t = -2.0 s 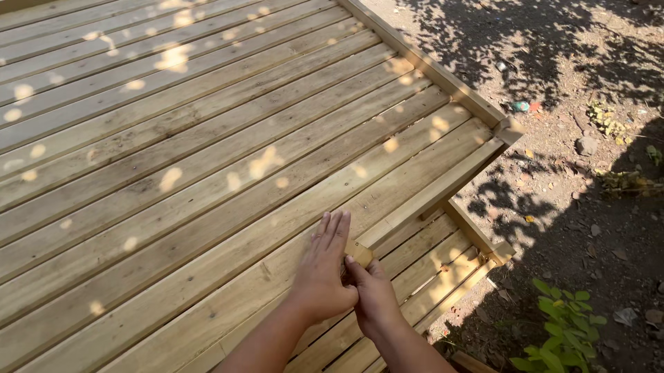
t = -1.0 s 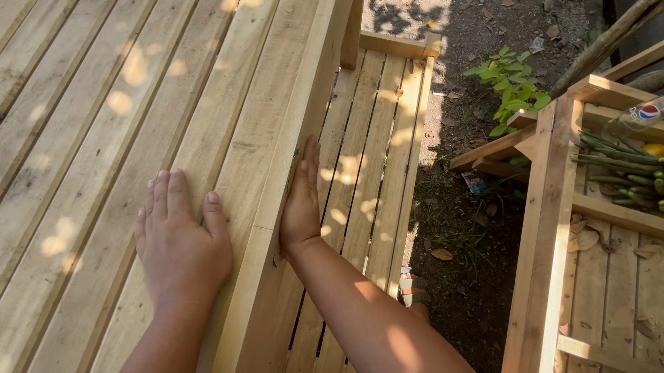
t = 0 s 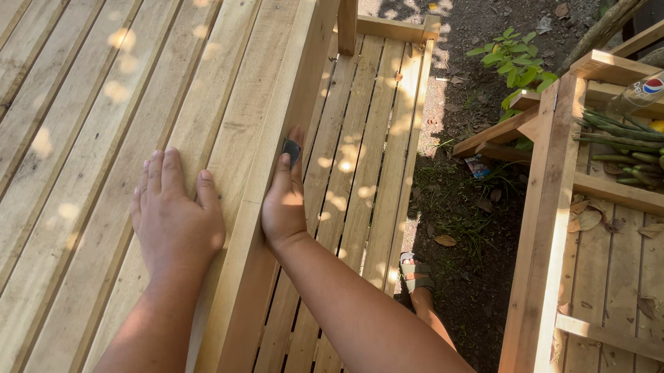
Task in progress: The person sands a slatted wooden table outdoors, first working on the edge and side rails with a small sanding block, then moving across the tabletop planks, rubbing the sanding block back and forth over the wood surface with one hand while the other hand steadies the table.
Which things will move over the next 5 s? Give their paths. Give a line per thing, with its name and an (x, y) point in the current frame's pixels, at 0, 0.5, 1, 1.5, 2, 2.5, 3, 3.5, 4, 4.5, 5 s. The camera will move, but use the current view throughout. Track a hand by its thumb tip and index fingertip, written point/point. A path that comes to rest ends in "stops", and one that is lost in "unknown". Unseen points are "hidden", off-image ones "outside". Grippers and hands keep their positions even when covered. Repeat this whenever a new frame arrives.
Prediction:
folded sandpaper sheet, black with tan backing: (290, 152) (281, 159) (277, 216) (269, 246) (266, 297) (281, 283) (253, 298) (260, 271) (270, 272) (267, 194) (263, 106)
left hand: (202, 175)/(167, 150) (190, 281)/(184, 242) (192, 274)/(187, 235) (193, 274)/(188, 233) (192, 271)/(189, 231) (195, 271)/(192, 229) (193, 275)/(189, 232) (189, 275)/(185, 235) (191, 279)/(184, 241) (197, 270)/(195, 236) (213, 227)/(211, 195)
right hand: (287, 157)/(297, 133) (274, 173)/(289, 139) (269, 225)/(278, 194) (261, 250)/(275, 213) (261, 301)/(272, 271) (282, 272)/(266, 262) (247, 295)/(267, 250) (259, 260)/(271, 224) (272, 255)/(284, 232) (215, 235)/(228, 209) (258, 120)/(260, 77)

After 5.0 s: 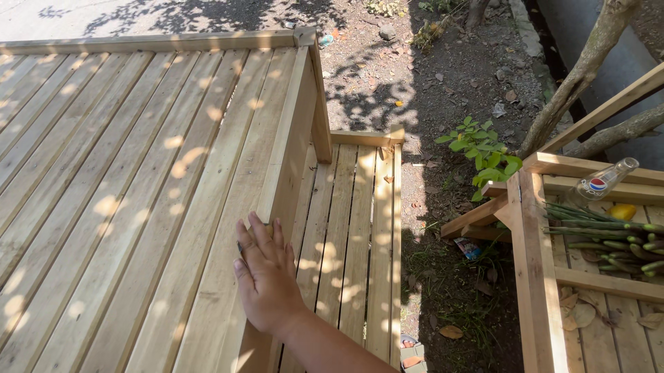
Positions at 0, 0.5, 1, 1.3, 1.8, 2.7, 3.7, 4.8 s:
folded sandpaper sheet, black with tan backing: (242, 250) (288, 187) (292, 193) (268, 315) (285, 248) (301, 208) (300, 272) (297, 306)
left hand: (200, 368)/(197, 330) (212, 301)/(208, 272) (212, 290)/(207, 257) (213, 284)/(209, 251) (217, 281)/(212, 247) (221, 277)/(216, 244) (238, 262)/(229, 229) (233, 264)/(226, 232)
right hand: (238, 265)/(238, 224) (282, 194)/(290, 175) (285, 206)/(288, 190) (267, 309)/(271, 283) (280, 256)/(278, 242) (296, 222)/(284, 222) (294, 286)/(290, 267) (294, 315)/(288, 297)

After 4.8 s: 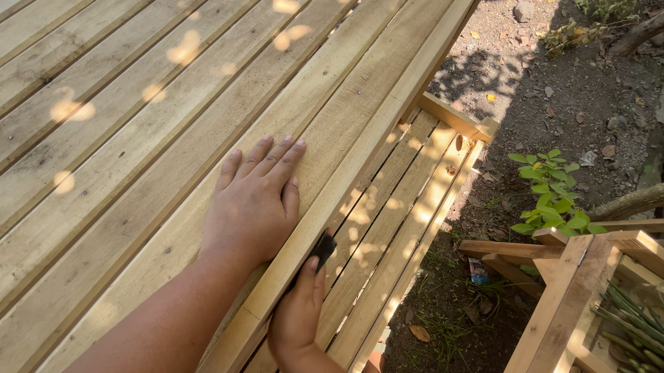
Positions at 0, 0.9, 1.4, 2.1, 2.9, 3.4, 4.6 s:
folded sandpaper sheet, black with tan backing: (323, 249) (353, 199) (404, 110) (433, 39) (411, 93) (432, 64) (420, 83)
left hand: (294, 180)/(299, 142) (291, 185)/(296, 145) (276, 196)/(285, 156) (343, 124)/(353, 99) (340, 116)/(348, 91) (345, 111)/(352, 88) (355, 107)/(363, 82)
right hand: (319, 256)/(315, 235) (348, 212)/(340, 197) (394, 124)/(375, 115) (423, 51)/(430, 34) (411, 87)/(406, 80) (426, 69)/(415, 64) (420, 82)/(408, 76)

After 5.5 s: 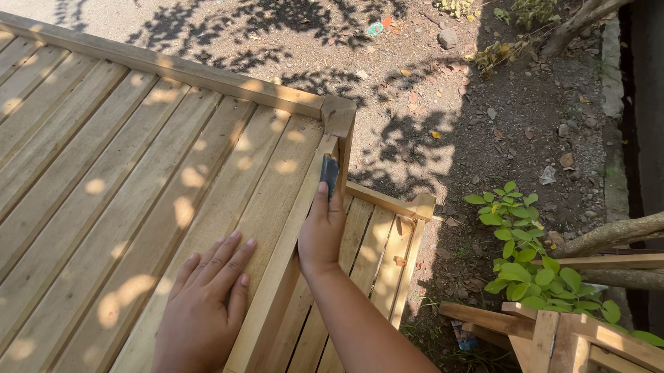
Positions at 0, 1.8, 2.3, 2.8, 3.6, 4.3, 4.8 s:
folded sandpaper sheet, black with tan backing: (329, 173) hidden (321, 228) (317, 226) (341, 168) (312, 227) (315, 214)
right hand: (319, 194)/(313, 180) (304, 155)/(290, 147) (315, 220)/(299, 213) (313, 230)/(304, 215) (331, 182)/(321, 179) (308, 227)/(313, 206) (311, 222)/(318, 199)

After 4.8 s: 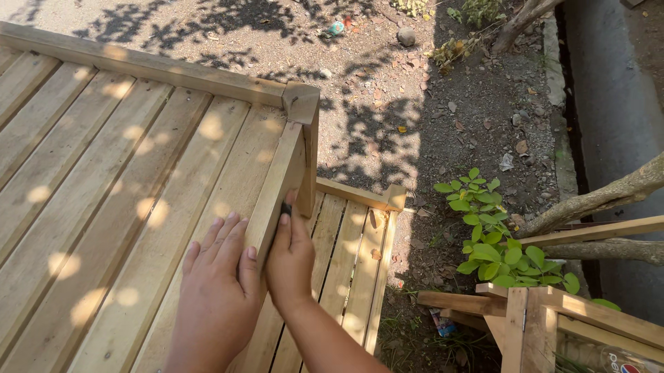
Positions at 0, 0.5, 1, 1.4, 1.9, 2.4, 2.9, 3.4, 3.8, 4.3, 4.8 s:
folded sandpaper sheet, black with tan backing: (286, 208) (291, 214) (297, 205) (306, 190) (320, 231) (317, 249) (330, 216) (290, 217) (276, 277) (252, 358) outside
left hand: (249, 251)/(242, 222) (246, 254)/(239, 224) (250, 254)/(243, 223) (251, 255)/(245, 225) (266, 251)/(249, 216) (285, 269)/(276, 270) (286, 262)/(268, 215) (266, 255)/(268, 215) (267, 258)/(269, 218) (264, 248)/(267, 211) outside/(176, 355)
right hand: (283, 217)/(289, 193) (290, 221)/(289, 203) (293, 213)/(287, 203) (300, 194)/(298, 181) (347, 213)/(341, 202) (348, 241)/(360, 214) (330, 217)/(327, 199) (284, 210)/(265, 207) (272, 257)/(273, 230) (260, 269)/(272, 236) (207, 367)/(235, 307)

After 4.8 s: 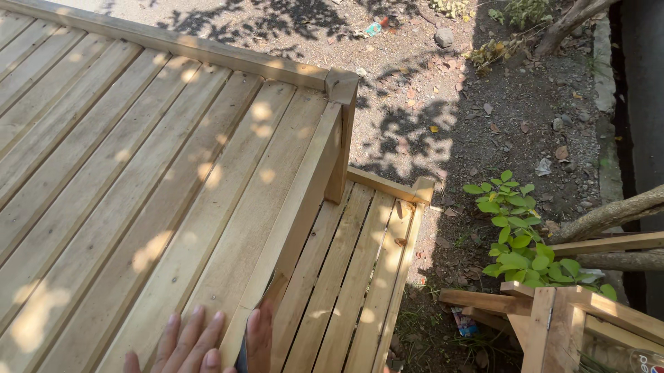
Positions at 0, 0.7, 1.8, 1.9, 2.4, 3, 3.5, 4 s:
folded sandpaper sheet, black with tan backing: (252, 334) (252, 334) (249, 329) (220, 340) outside outside outside outside
left hand: (211, 334)/(215, 311) (199, 350)/(194, 322) (229, 346)/(218, 335) outside outside outside outside outside
right hand: (245, 315)/(271, 269) (244, 325)/(269, 278) (263, 289)/(257, 276) (252, 303)/(241, 280) outside outside outside outside

